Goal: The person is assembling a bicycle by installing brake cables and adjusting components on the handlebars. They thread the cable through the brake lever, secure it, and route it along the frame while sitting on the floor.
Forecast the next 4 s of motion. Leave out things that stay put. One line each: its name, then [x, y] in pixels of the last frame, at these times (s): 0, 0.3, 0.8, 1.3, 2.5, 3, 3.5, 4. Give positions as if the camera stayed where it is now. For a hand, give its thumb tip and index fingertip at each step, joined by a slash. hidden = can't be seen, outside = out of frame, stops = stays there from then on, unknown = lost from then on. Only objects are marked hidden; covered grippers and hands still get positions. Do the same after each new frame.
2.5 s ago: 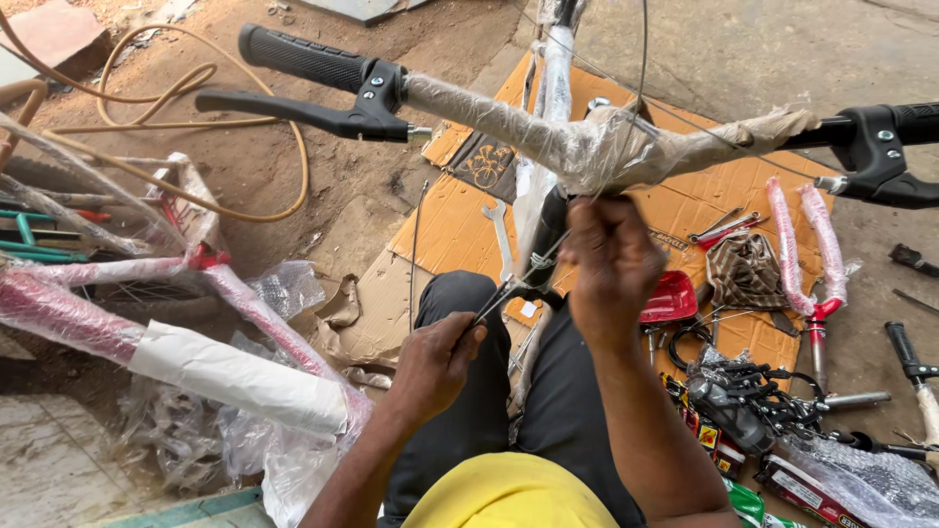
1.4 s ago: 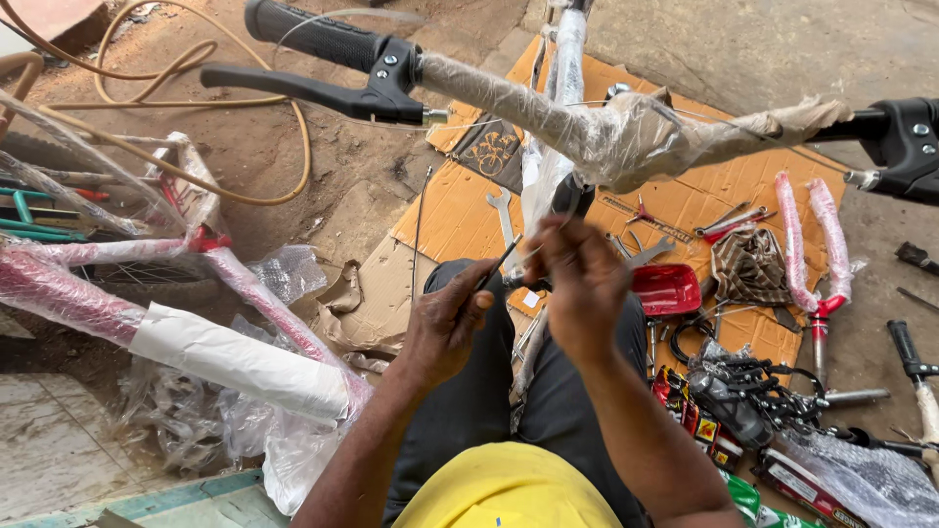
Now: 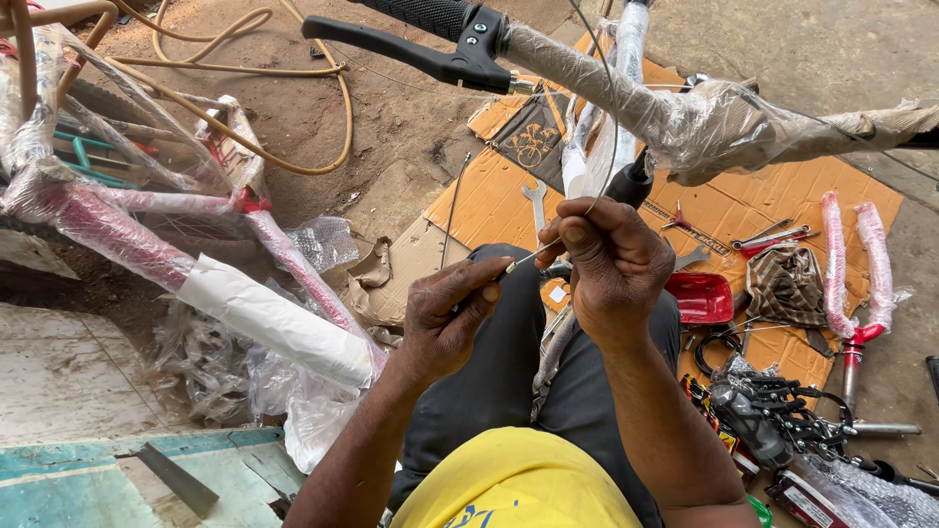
black brake cable housing: [472, 290] [473, 291] [432, 307] [397, 381] [420, 388] [467, 354] [417, 277] [406, 264]
thin steel brake wire: [550, 246] [536, 247] [449, 244] [388, 254] [556, 207] [676, 165] [732, 196] [693, 200]
left hand: [497, 289]/[507, 260] [494, 290]/[499, 263] [448, 302]/[449, 284] [394, 295]/[393, 280] [469, 253]/[471, 233] [516, 203]/[522, 183] [570, 210]/[576, 195] [551, 191]/[551, 182]
right hand: [572, 230]/[565, 211] [540, 240]/[532, 224] [441, 235]/[423, 242] [339, 220]/[323, 229] [647, 155]/[587, 157] [758, 118]/[710, 130] [674, 187]/[676, 175] [734, 152]/[731, 153]

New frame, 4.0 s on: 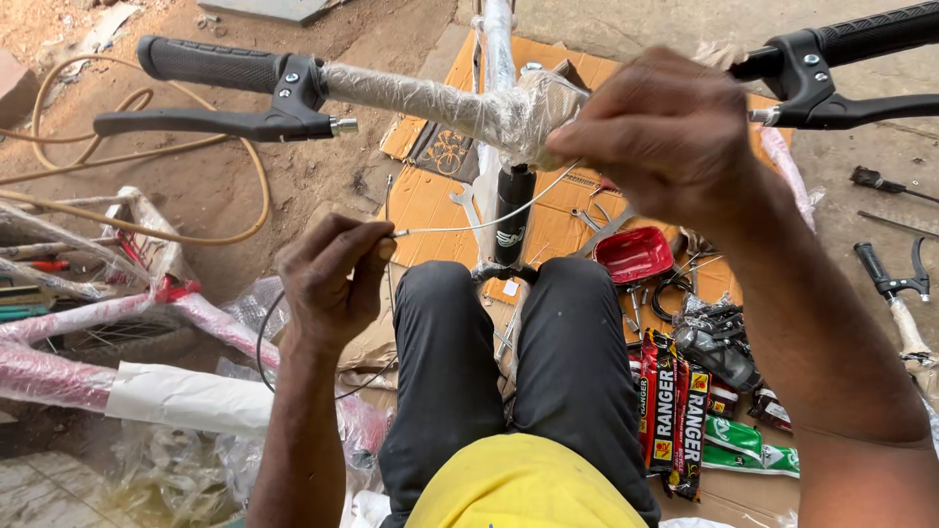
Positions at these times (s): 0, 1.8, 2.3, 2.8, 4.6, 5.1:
plastic-wrapped bicycle handlebar with brake levers: [540, 114] [516, 128] [492, 121] [463, 116] [502, 126] [502, 126]
black brake cable housing: [264, 352] [502, 145] stops
black brake cable housing: [387, 202] [387, 202] [387, 202] [387, 202] [560, 350] [524, 400]
left hand: [402, 229]/[397, 222] [496, 151]/[483, 121] [508, 164]/[468, 68] [485, 160]/[450, 73] [509, 403]/[523, 345] [475, 417]/[470, 400]
right hand: [541, 153]/[538, 156] [505, 324]/[496, 317] [423, 335]/[421, 329] [425, 326]/[424, 318] [689, 338]/[670, 319] [638, 352]/[639, 321]

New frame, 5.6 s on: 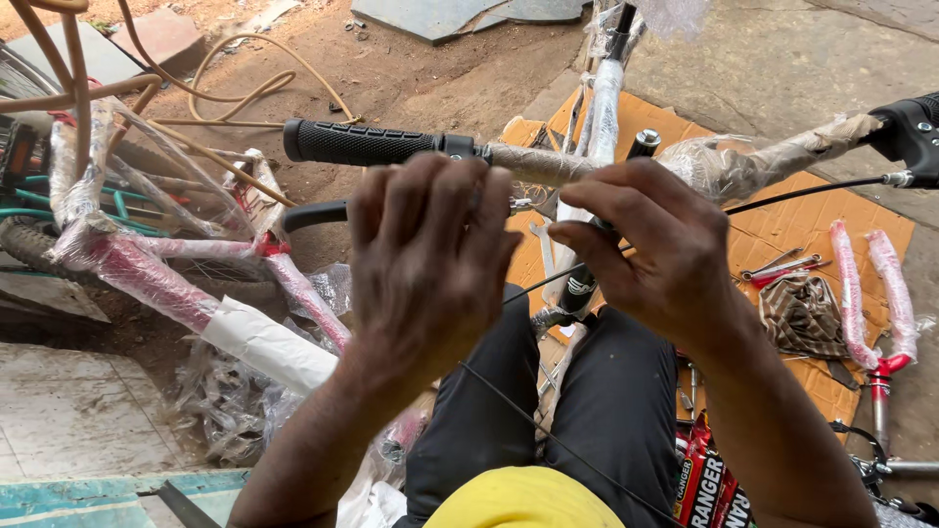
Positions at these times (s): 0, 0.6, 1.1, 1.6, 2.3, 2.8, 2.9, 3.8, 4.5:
black brake cable housing: [550, 436] [550, 436] [550, 436] [550, 436] [550, 436] [550, 436] [550, 436] [471, 395] [469, 390]
left hand: [512, 235]/[500, 191] [502, 216]/[510, 175] [498, 212]/[501, 177] [480, 218]/[487, 179] [492, 217]/[491, 180] [491, 216]/[485, 171] [499, 220]/[491, 179] [494, 210]/[497, 185] [503, 221]/[497, 182]
right hand: [550, 228]/[569, 196] [514, 217]/[518, 185] [514, 219]/[513, 188] [522, 228]/[517, 202] [510, 220]/[512, 194] [511, 229]/[503, 196] [511, 225]/[506, 199] [446, 413]/[459, 386] [465, 393]/[472, 389]

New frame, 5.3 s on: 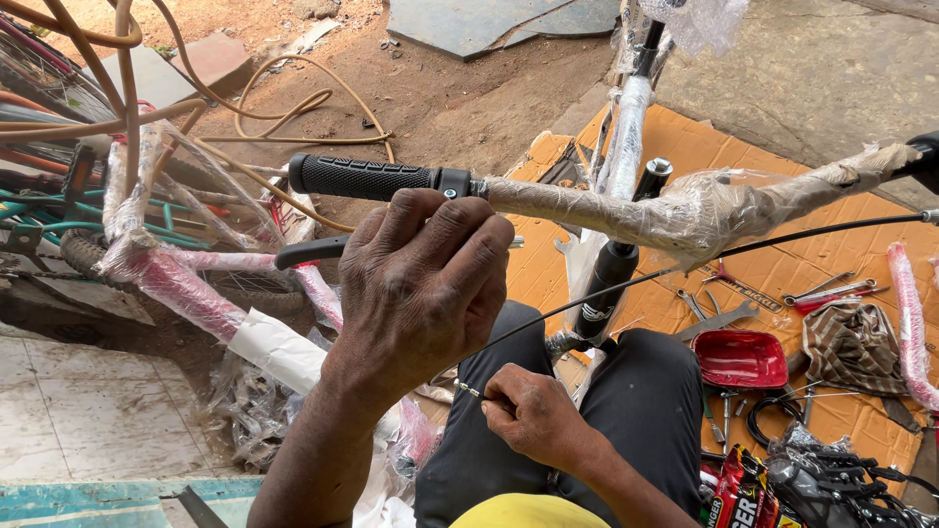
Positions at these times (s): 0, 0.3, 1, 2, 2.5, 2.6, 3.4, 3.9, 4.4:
black brake cable housing: [491, 402] [493, 398] [498, 391] [497, 388] [496, 389] [496, 389] [548, 379] [509, 346] [544, 440]
thin steel brake wire: [462, 386] [462, 382] [465, 372] [467, 370] [466, 371] [466, 371] [515, 360] [463, 309] [491, 267]
left hand: [499, 248]/[503, 229] [495, 253]/[504, 222] [501, 257]/[507, 227] [504, 259]/[506, 224] [503, 246]/[509, 222] [502, 248]/[506, 226] [506, 373]/[493, 337] [459, 293]/[454, 301] [440, 255]/[389, 216]
right hand: [487, 408]/[496, 405] [490, 402]/[497, 399] [491, 395]/[499, 391] [492, 394]/[499, 391] [490, 394]/[497, 389] [491, 394]/[496, 389] [532, 394]/[532, 373] [491, 347]/[486, 318] [516, 303]/[490, 314]

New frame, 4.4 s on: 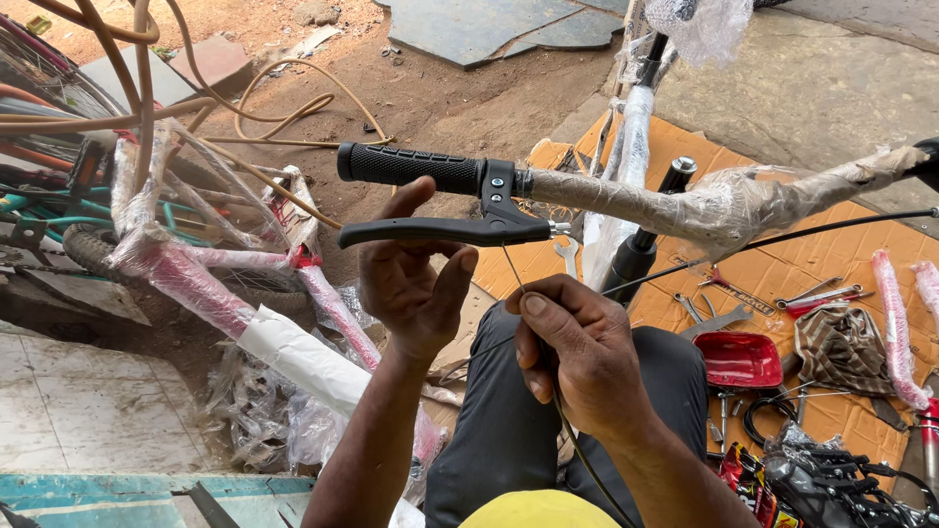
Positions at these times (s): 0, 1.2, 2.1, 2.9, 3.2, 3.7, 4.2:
plastic-wrapped bicycle handlebar with brake levers: [722, 213] [722, 213] [735, 194] [718, 203] [712, 200] [735, 208] [719, 211]
black brake cable housing: [569, 433] [623, 254] [623, 239] [781, 237] [806, 230] [796, 282] [626, 262]
thin steel brake wire: [512, 265] [572, 232] [571, 217] [536, 242] [536, 234] [563, 232] [564, 240]
left hand: [466, 252]/[417, 213] [411, 259]/[364, 173] [385, 244]/[339, 159] [526, 214]/[432, 206] [507, 236]/[453, 163] [538, 251]/[536, 219] [530, 249]/[529, 213]
right hand: [538, 300]/[510, 311] [597, 234]/[603, 245] [583, 223]/[587, 212] [571, 229]/[556, 204] [574, 220]/[553, 196] [608, 237]/[579, 200] [586, 262]/[591, 236]

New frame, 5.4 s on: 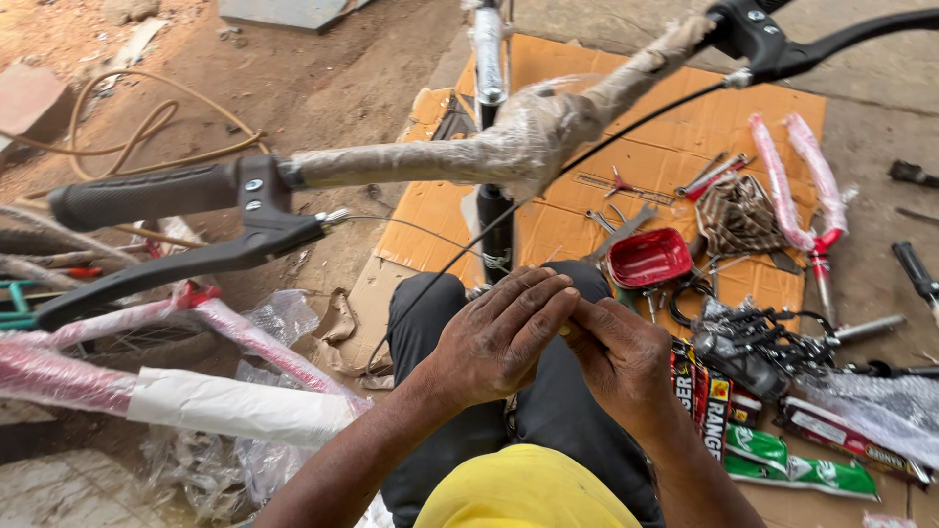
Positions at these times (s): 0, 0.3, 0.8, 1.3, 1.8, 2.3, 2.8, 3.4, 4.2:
black brake cable housing: [602, 337] [678, 369] outside outside outside outside [868, 382] outside outside
thin steel brake wire: [455, 245] [521, 283] [542, 304] [603, 279] [591, 275] [595, 274] [627, 300] [610, 310] [635, 188]
left hand: [543, 331]/[569, 289] [576, 348]/[588, 312] [723, 388]/[713, 381] [771, 357]/[822, 344] [747, 348]/[796, 330] [744, 354]/[793, 336] [617, 266]/[648, 233] [505, 255]/[489, 258] [570, 237]/[549, 224]
right hand: [562, 322]/[565, 295] [644, 359]/[646, 346] [792, 437]/[801, 435] [876, 382]/[896, 365] [888, 386]/[902, 362] [867, 382]/[885, 355] [812, 369]/[819, 350] [879, 350]/[887, 332] [936, 311]/outside

